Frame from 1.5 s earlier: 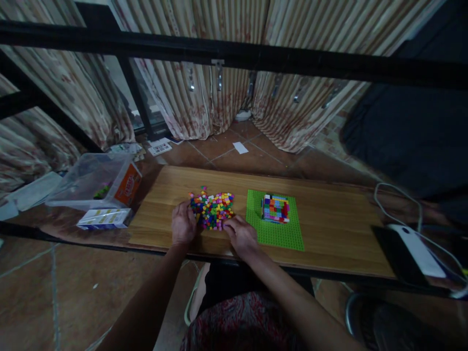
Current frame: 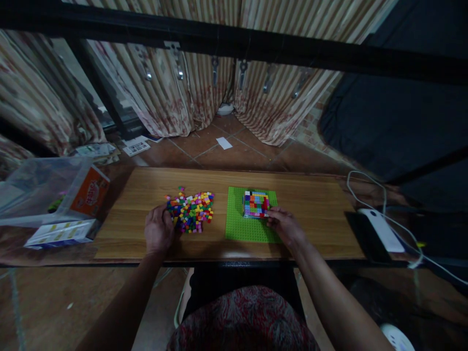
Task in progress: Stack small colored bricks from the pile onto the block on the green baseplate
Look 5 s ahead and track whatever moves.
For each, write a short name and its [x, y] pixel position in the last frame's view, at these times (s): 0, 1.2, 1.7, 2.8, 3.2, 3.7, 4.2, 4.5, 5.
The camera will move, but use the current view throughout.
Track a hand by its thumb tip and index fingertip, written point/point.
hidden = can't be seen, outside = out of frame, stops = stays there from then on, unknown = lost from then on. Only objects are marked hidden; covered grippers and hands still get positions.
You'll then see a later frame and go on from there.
small lilac brick: hidden hidden hidden [262, 225] [266, 216] [263, 213] [265, 215] [265, 217] hidden
left hand: [167, 213]/[169, 206] [166, 214]/[170, 207] [157, 215]/[161, 207] [161, 214]/[163, 208] [164, 214]/[165, 208] stops
right hand: [267, 212]/[272, 212] [219, 244]/[218, 245] [201, 227]/[197, 228] [257, 227]/[261, 225] [265, 214]/[269, 215] [264, 211]/[269, 212] [271, 215]/[271, 213] stops

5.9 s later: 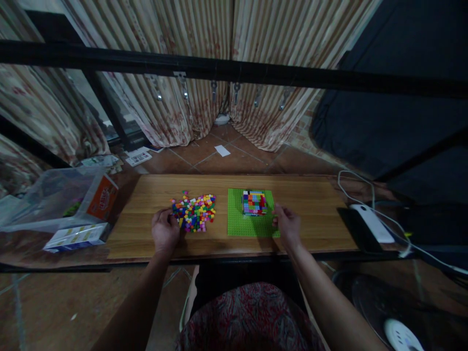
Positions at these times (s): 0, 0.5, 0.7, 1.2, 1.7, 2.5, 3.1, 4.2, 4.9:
small green brick: hidden hidden hidden hidden hidden hidden [202, 229] [272, 255] [268, 227]
left hand: [172, 216]/[175, 213] [172, 217]/[174, 213] [172, 217]/[175, 213] [167, 218]/[171, 211] [166, 219]/[169, 210] [168, 220]/[171, 209] [162, 217]/[163, 211] [272, 259]/[270, 258] [247, 251]/[245, 251]
right hand: [275, 205]/[274, 210] [262, 203]/[263, 202] [264, 202]/[263, 201] [260, 202]/[255, 202] [206, 201]/[208, 194] [185, 194]/[182, 194] [205, 231]/[201, 232] [278, 259]/[270, 254] [270, 230]/[266, 228]

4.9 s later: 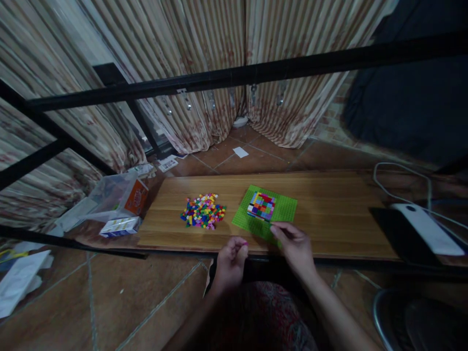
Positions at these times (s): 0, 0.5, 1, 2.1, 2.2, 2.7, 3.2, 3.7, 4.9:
small green brick: [271, 224] [263, 198] [262, 196] hidden hidden hidden hidden hidden hidden
left hand: [248, 246]/[247, 247] [227, 238]/[228, 238] [228, 238]/[228, 237] [208, 232]/[209, 231] stops
right hand: [272, 228]/[270, 226] [265, 199]/[265, 199] [261, 199]/[266, 197] [230, 211]/[223, 211] [228, 211]/[222, 211] [229, 213]/[224, 212] [273, 202]/[270, 201] [267, 200]/[263, 202] [267, 197]/[268, 198]

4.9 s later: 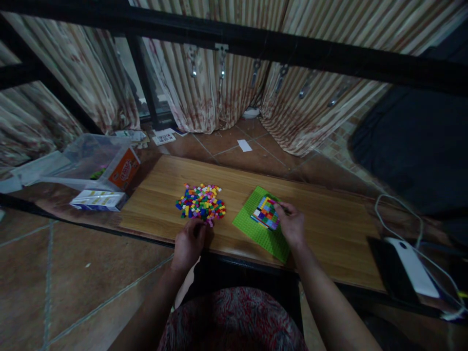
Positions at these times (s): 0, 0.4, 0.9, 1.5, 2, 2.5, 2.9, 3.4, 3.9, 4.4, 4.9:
small dark green brick: hidden hidden hidden hidden hidden [236, 218] [282, 219] [276, 209] [277, 208] hidden hidden
right hand: [276, 205]/[275, 204] [275, 205]/[274, 205] [253, 216]/[248, 212] [224, 216]/[218, 216] [223, 216]/[219, 215] [238, 220]/[235, 219] [282, 222]/[280, 217] [277, 210]/[276, 209] [276, 209]/[279, 208] [274, 209]/[281, 205] [291, 214]/[293, 212]

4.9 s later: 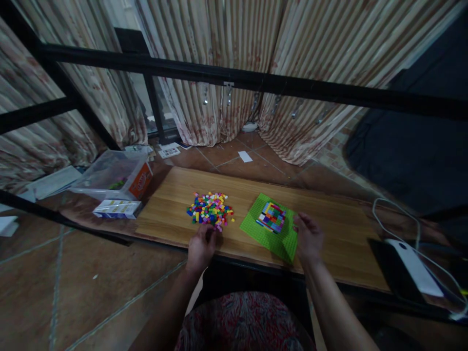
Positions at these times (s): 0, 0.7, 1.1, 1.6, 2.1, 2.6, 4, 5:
right hand: [294, 216]/[297, 215] [231, 212]/[228, 212] [234, 214]/[230, 212] [228, 212]/[226, 211] [227, 210]/[224, 211] [283, 219]/[278, 216] unknown

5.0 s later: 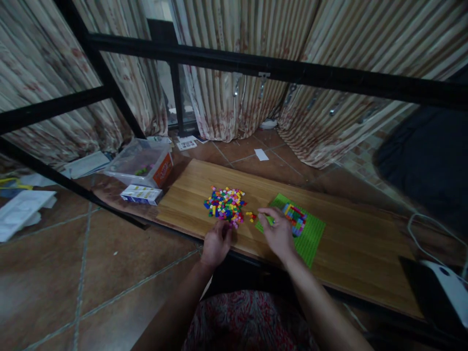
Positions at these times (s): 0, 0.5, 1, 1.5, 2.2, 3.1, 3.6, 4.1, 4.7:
small red brick: hidden hidden hidden [264, 217] [296, 214] [295, 212] hidden hidden hidden
right hand: [262, 214]/[259, 212] [228, 216]/[227, 214] [226, 211]/[223, 210] [265, 219]/[261, 218] [298, 216]/[297, 215] [297, 214]/[300, 214] [306, 216]/[309, 215] [286, 222]/[285, 221] [246, 208]/[244, 206]

